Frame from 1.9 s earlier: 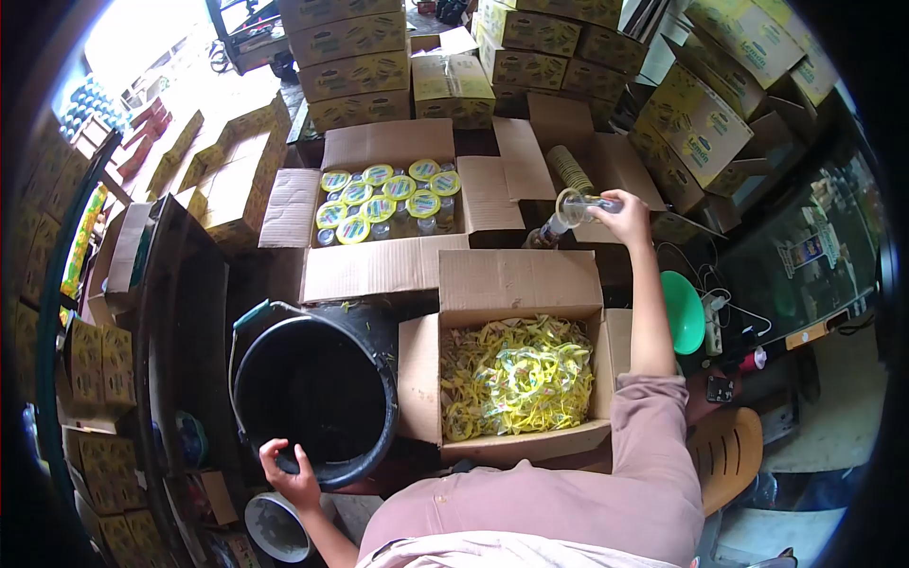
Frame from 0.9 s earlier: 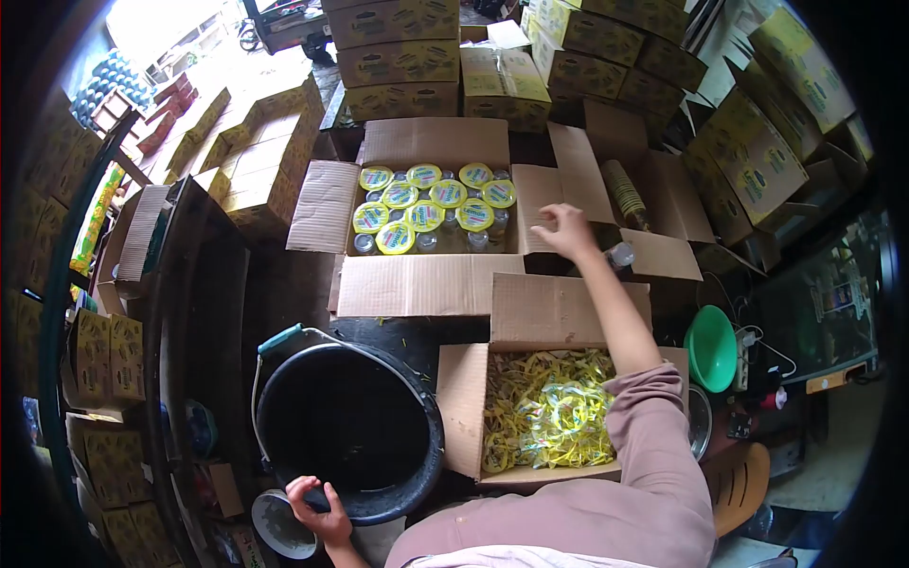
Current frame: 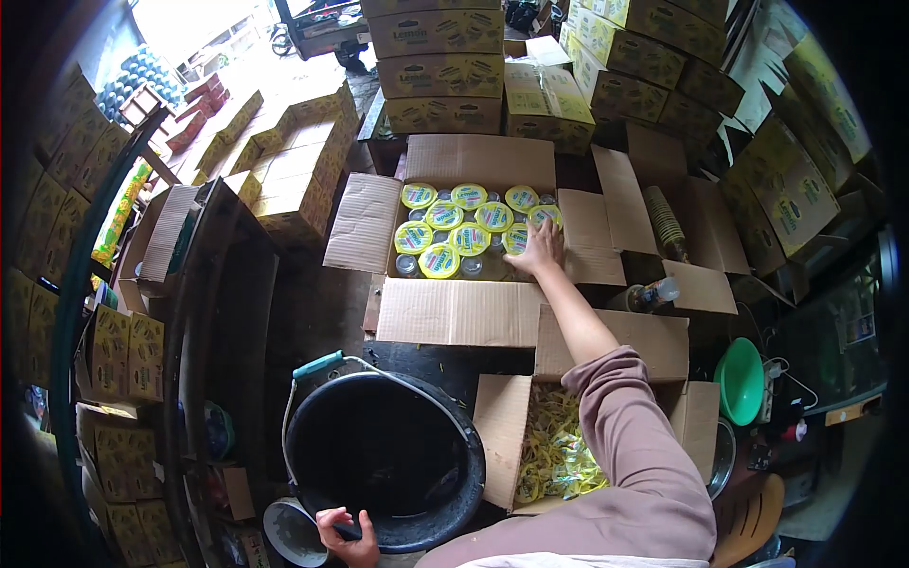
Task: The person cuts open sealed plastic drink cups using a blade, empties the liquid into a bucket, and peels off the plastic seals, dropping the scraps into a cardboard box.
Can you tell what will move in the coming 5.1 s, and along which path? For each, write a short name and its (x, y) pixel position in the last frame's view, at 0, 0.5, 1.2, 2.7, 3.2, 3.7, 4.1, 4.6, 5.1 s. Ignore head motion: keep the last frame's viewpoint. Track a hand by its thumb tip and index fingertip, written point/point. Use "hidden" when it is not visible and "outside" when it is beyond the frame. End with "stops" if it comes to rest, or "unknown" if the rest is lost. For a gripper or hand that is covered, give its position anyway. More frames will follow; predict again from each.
lemon drink cup with yellow rim: (520, 240) (536, 215) (402, 537) (411, 548) (372, 512) (363, 505) (365, 506) (363, 508) (375, 533)
metal blade: hidden hidden hidden (428, 456) (409, 452) (368, 528) (371, 524) (393, 533) (417, 539)
left hand: (363, 514)/(344, 512) (362, 515)/(339, 509) (388, 534)/(392, 501) outside/(386, 501) (408, 525)/(383, 498) (396, 510)/(362, 484) (398, 515)/(365, 485) (396, 515)/(362, 488) (404, 550)/(389, 512)
right hand: (509, 260)/(535, 216) (522, 238)/(549, 195) outside/(543, 566) (428, 490)/(431, 466) (418, 481)/(418, 468) (417, 547)/(386, 541) (416, 545)/(387, 538) (442, 557)/(415, 547) (467, 538)/(435, 550)

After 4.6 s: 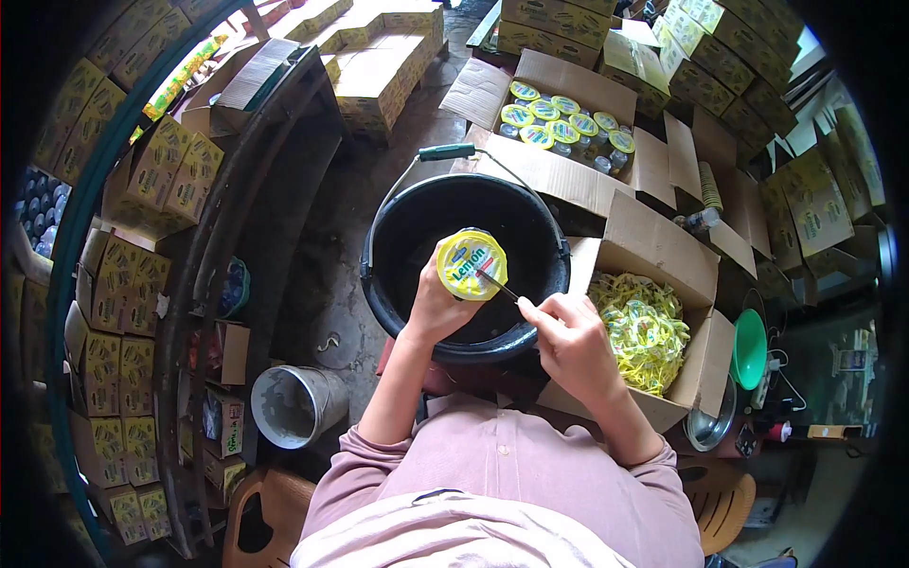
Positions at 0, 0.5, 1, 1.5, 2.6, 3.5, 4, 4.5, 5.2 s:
lemon drink cup with yellow rim: (470, 267) (482, 290) (487, 297) (488, 299) (489, 294) (443, 269) (435, 212) (430, 274) (433, 311)
metal blade: (504, 290) (543, 280) (517, 296) (516, 291) (556, 282) (600, 311) (613, 304) (616, 300) (637, 291)
left hand: (497, 287)/(478, 243) (503, 321)/(503, 268) (503, 332)/(510, 278) (505, 329)/(511, 282) (507, 322)/(509, 278) (465, 293)/(457, 257) (451, 236)/(463, 201) (444, 294)/(456, 246) (437, 337)/(420, 305)
right hand: (544, 332)/(526, 306) (590, 288)/(571, 279) (561, 304)/(527, 298) (559, 299)/(523, 298) (603, 284)/(581, 284) (616, 331)/(616, 318) (626, 328)/(632, 312) (628, 325)/(634, 311) (628, 324)/(640, 300)

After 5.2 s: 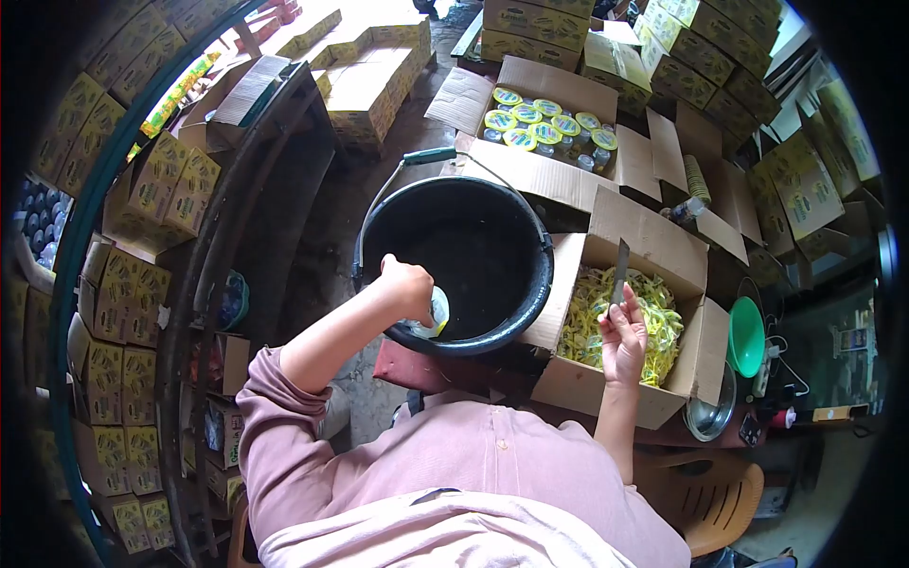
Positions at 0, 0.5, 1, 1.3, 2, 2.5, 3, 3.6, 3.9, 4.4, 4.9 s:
lemon drink cup with yellow rim: (422, 307) (471, 256) (477, 265) (480, 267) (488, 293) (500, 273) (528, 300) (652, 355) (695, 370) (707, 383) (716, 370)
metal blade: (619, 277) (570, 254) (518, 261) (514, 261) (524, 266) (539, 253) (562, 284) (678, 347) (707, 364) (724, 387) (729, 367)
left hand: (426, 332)/(409, 302) (470, 263)/(469, 242) (485, 289)/(461, 236) (486, 296)/(464, 237) (499, 325)/(508, 275) (508, 302)/(506, 244) (548, 326)/(534, 274) (650, 383)/(657, 340) (692, 400)/(703, 358) (701, 403)/(712, 359) (714, 397)/(721, 361)
right hand: (612, 310)/(624, 286) (568, 282)/(570, 269) (550, 269)/(537, 261) (542, 277)/(534, 262) (543, 286)/(533, 270) (555, 275)/(550, 260) (579, 312)/(575, 295) (683, 370)/(685, 360) (712, 383)/(716, 373) (729, 399)/(733, 393) (733, 380)/(737, 374)

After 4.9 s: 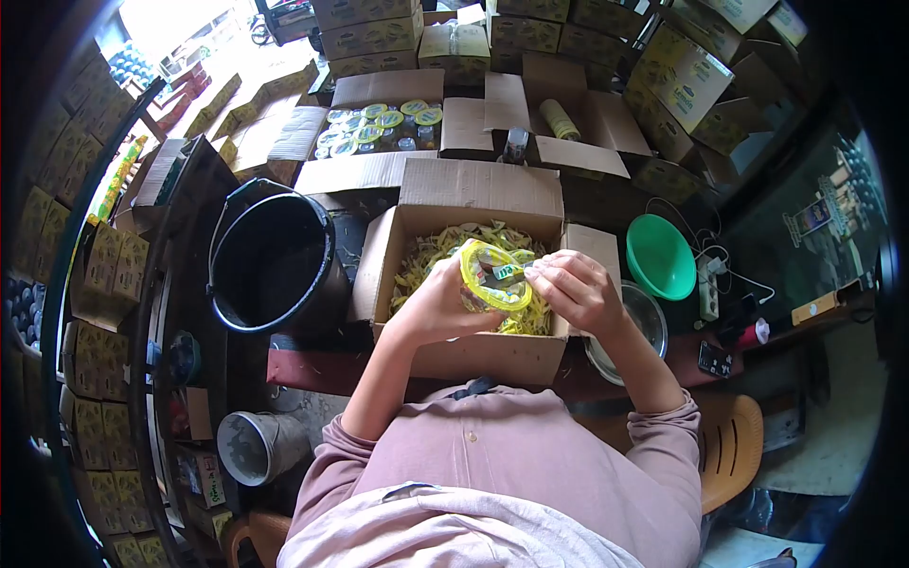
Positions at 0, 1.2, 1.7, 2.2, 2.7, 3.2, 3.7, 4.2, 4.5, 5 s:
lemon drink cup with yellow rim: (491, 280) (491, 271) (484, 272) (485, 292) (478, 280) (489, 260) (494, 276) (486, 290) stops
metal blade: (518, 273) (518, 249) (506, 263) (510, 267) (505, 250) (511, 252) (500, 267) (500, 277) stops
left hand: (503, 314)/(500, 268) (497, 292)/(498, 244) (497, 301)/(488, 257) (495, 326)/(511, 290) (483, 300)/(499, 252) (500, 293)/(473, 232) (504, 311)/(507, 260) (491, 321)/(509, 268) (488, 327)/(506, 285) (490, 320)/(505, 277)
right hand: (542, 289)/(534, 276) (540, 262)/(536, 251) (527, 274)/(523, 264) (525, 275)/(522, 265) (519, 259)/(517, 250) (530, 256)/(527, 250) (533, 268)/(528, 254) (528, 273)/(525, 264) (524, 280)/(522, 271) (527, 275)/(529, 268)

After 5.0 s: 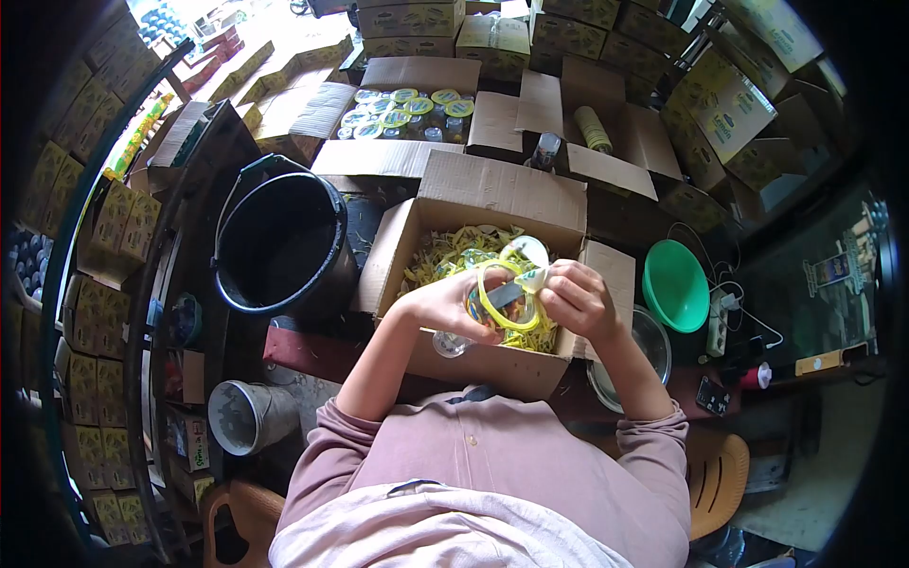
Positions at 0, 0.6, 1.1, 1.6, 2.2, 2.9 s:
lemon drink cup with yellow rim: (491, 305) (494, 318) (495, 333) (487, 322) (488, 273) (487, 280)
metal blade: (507, 294) (513, 302) (513, 309) (552, 265) (571, 255) (541, 277)
left hand: (495, 341)/(518, 296) (497, 360)/(522, 323) (486, 369)/(521, 352) (474, 355)/(529, 326) (514, 306)/(492, 240) (520, 310)/(483, 247)
right hand: (541, 298)/(544, 291) (544, 310)/(551, 307) (535, 311)/(536, 304) (561, 266)/(566, 259) (561, 279)/(572, 270) (530, 297)/(542, 294)

